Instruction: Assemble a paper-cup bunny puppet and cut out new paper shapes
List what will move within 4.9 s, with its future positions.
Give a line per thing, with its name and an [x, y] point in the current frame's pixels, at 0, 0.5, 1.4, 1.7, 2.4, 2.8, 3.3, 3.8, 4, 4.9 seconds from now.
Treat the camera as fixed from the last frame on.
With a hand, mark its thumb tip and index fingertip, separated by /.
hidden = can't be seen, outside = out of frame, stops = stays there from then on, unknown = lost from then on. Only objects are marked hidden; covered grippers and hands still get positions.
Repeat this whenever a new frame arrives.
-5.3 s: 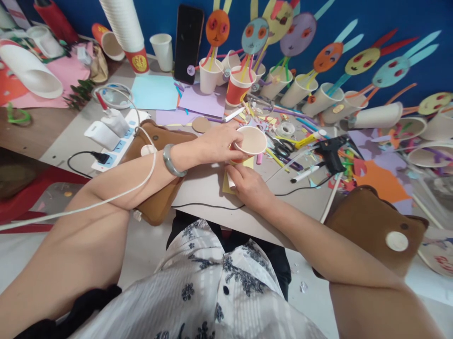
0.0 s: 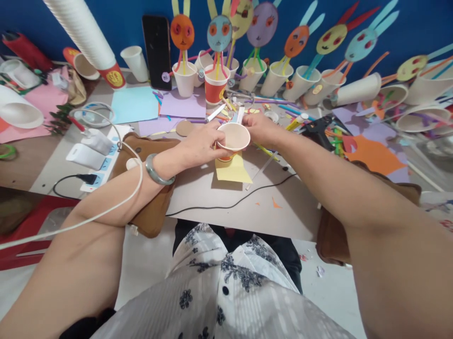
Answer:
white marker pen: [240, 117] [230, 115] [210, 116] [204, 120] [198, 121] [198, 123] [196, 123] [199, 121] [201, 120] [254, 164]
right hand: [223, 133]/[232, 132] [220, 134]/[233, 131] [208, 134]/[223, 128] [206, 135]/[216, 130] [201, 138]/[209, 133] [205, 136]/[207, 136] [203, 142]/[206, 137] unknown

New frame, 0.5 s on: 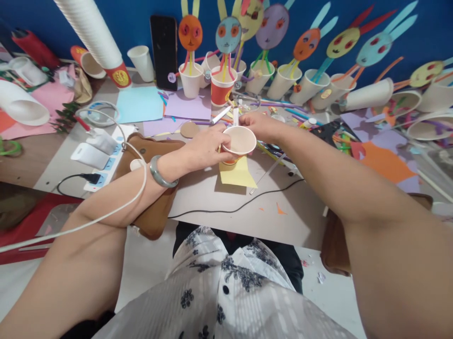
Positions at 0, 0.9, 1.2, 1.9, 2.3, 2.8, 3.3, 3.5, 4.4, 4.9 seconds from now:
red paper cup: [236, 147] [237, 146] [237, 147] [238, 147] [238, 148] [238, 148] [238, 147] [238, 147] [238, 144] [219, 102]
white marker pen: [236, 118] [215, 118] [209, 122] [203, 123] [203, 124] [201, 125] [204, 123] [206, 122] [259, 168] [257, 169]
left hand: [237, 157]/[224, 155] [237, 155]/[223, 156] [237, 155]/[223, 156] [237, 154]/[223, 153] [240, 153]/[224, 153] [239, 153]/[224, 152] [235, 154]/[225, 153] [237, 154]/[226, 153] [237, 151]/[224, 149] [223, 120]/[218, 118]
right hand: [225, 136]/[238, 133] [213, 136]/[228, 130] [211, 137]/[221, 133] [206, 140]/[213, 135] [209, 138]/[212, 138] [208, 144]/[210, 139] unknown

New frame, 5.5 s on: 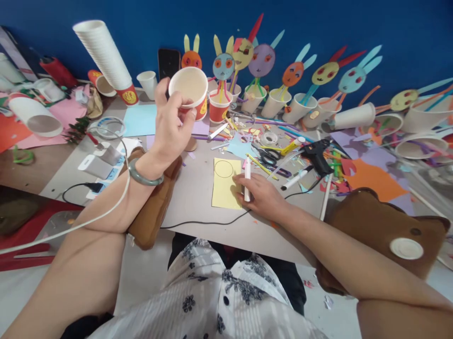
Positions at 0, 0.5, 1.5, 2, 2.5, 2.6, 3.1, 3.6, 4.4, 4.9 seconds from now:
red paper cup: [190, 94] [192, 110] [158, 126] [156, 134] stops
white marker pen: [248, 180] [246, 180] [246, 180] [292, 160] [303, 149] [304, 147] [316, 143] [275, 167] [266, 170] [263, 170]
yellow tube with white cap: [290, 147] [290, 147] [290, 147] [291, 147] [292, 146] [291, 146] [294, 144] [254, 168] [246, 171] [245, 170]
yellow paper sheet: [227, 184] [227, 184] [227, 184] [227, 184] [227, 184] [227, 184] [223, 192] [224, 196] stops
left hand: [196, 110]/[195, 106] [192, 124]/[193, 121] [175, 133]/[176, 130] [227, 197]/[228, 192] [225, 210]/[233, 190] [225, 211]/[230, 193] [229, 203]/[223, 201] [221, 206]/[231, 205] [221, 206]/[230, 195] [221, 206]/[232, 195]
right hand: [238, 193]/[232, 185] [238, 192]/[232, 187] [238, 192]/[233, 188] [265, 170]/[265, 162] [284, 149]/[307, 137] [284, 148]/[306, 137] [283, 144]/[308, 138] [248, 172]/[260, 156] [240, 177]/[252, 160] [238, 178]/[249, 161]

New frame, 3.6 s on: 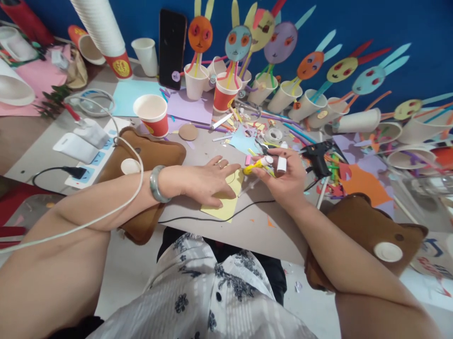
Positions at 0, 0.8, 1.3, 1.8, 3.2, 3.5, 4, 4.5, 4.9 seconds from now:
white marker pen: [281, 165] [271, 167] [267, 168] [266, 166] [263, 163] [265, 162] [283, 165] [273, 165] [270, 167]
yellow tube with white cap: [258, 165] [249, 166] [247, 166] [246, 167] [249, 163] stops
left hand: [220, 202]/[229, 200] [219, 201]/[229, 190] [219, 201]/[230, 191] [222, 201]/[230, 191] [242, 171]/[246, 160] [243, 167]/[247, 162] [241, 166]/[244, 163] [237, 168]/[244, 166] [242, 168]/[247, 166]
right hand: [252, 168]/[265, 152] [242, 173]/[256, 155] [240, 174]/[253, 156] [239, 173]/[251, 158] [240, 171]/[250, 154] [239, 172]/[251, 154] [252, 171]/[266, 157] [255, 174]/[260, 166] [256, 173]/[257, 166]

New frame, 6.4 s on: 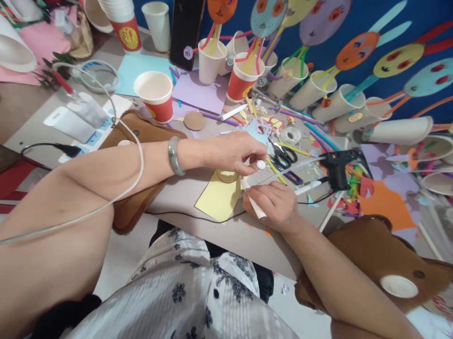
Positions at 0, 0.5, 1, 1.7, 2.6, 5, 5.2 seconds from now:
white marker pen: [253, 199] [253, 200] [256, 203] [268, 200] [276, 189] hidden [246, 125]
right hand: [246, 194]/[245, 198] [246, 193]/[243, 196] [247, 194]/[248, 201] [254, 190]/[254, 194] [264, 182]/[263, 186] unknown

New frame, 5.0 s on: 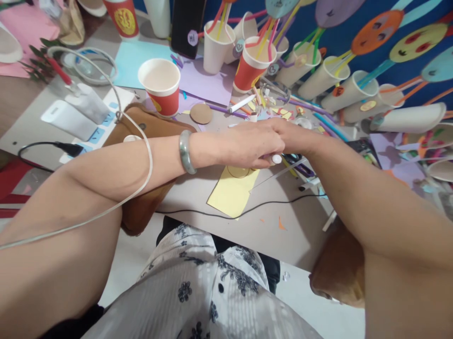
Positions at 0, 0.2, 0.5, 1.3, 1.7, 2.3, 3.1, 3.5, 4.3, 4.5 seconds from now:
white marker pen: hidden [258, 117] [274, 120] [333, 139] [297, 167] [311, 160] [313, 170] [308, 172] [302, 172] [303, 173]
yellow tube with white cap: [275, 159] [276, 160] [275, 159] [272, 157] [269, 157] [269, 165] [269, 170] stops
left hand: [264, 158]/[264, 160] [264, 156]/[262, 161] [264, 157]/[262, 161] [265, 158]/[267, 159] [264, 159]/[267, 158] [259, 167]/[265, 167] [261, 171]/[266, 172] stops

